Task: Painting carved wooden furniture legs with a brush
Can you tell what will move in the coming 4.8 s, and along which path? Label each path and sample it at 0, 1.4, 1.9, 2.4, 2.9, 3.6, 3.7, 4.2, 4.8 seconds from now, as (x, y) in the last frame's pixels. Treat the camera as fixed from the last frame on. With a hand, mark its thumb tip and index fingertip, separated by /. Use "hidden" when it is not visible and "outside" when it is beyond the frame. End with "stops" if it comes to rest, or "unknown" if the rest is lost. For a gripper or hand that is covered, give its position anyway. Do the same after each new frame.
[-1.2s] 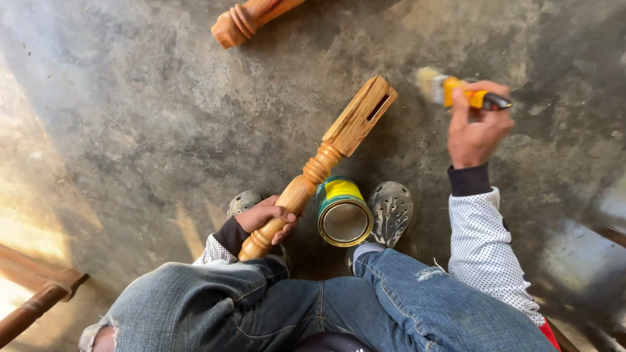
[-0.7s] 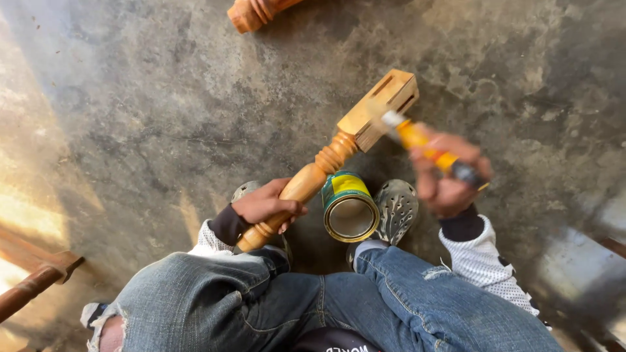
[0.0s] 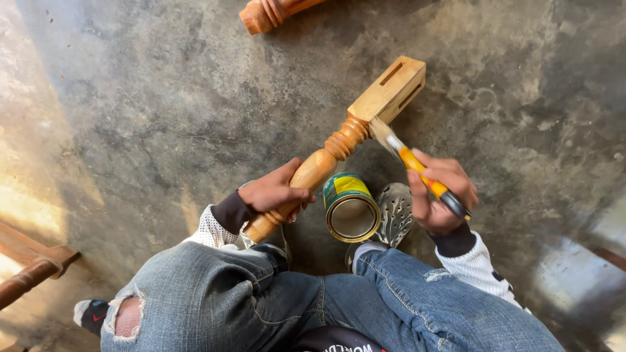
carved wooden furniture leg: (339, 146) (325, 141) (322, 132) (323, 133) (322, 136) (322, 140) (323, 139) (327, 138) (318, 130)
yellow-handled paintbrush: (417, 165) (453, 142) (374, 136) (407, 77) (453, 50) (399, 101) (395, 106) (477, 95) (404, 169)
left hand: (307, 196)/(309, 181) (295, 179)/(300, 182) (303, 179)/(303, 174) (301, 181)/(303, 171) (297, 180)/(297, 173) (300, 185)/(299, 170) (303, 189)/(296, 169) (299, 192)/(305, 175) (276, 180)/(299, 180)
right hand: (408, 171)/(419, 175) (454, 140)/(467, 143) (371, 135)/(381, 135) (400, 84)/(410, 85) (439, 51)/(450, 58) (406, 101)/(415, 95) (397, 107)/(408, 100) (470, 96)/(486, 100) (402, 177)/(413, 175)

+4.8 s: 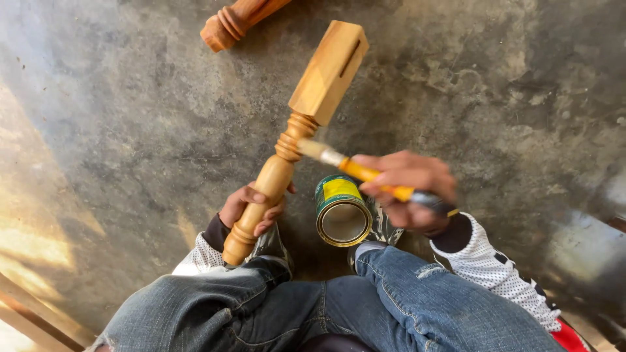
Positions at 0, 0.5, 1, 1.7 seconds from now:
carved wooden furniture leg: (294, 140) (281, 139) (294, 150) (296, 136)
yellow-handled paintbrush: (372, 176) (410, 143) (462, 23) (444, 98)
left hand: (258, 195)/(283, 191) (237, 192)/(269, 196) (250, 198)/(274, 207) (268, 197)/(261, 163)
right hand: (371, 184)/(381, 181) (409, 147)/(424, 146) (452, 28)/(476, 20) (439, 104)/(459, 102)

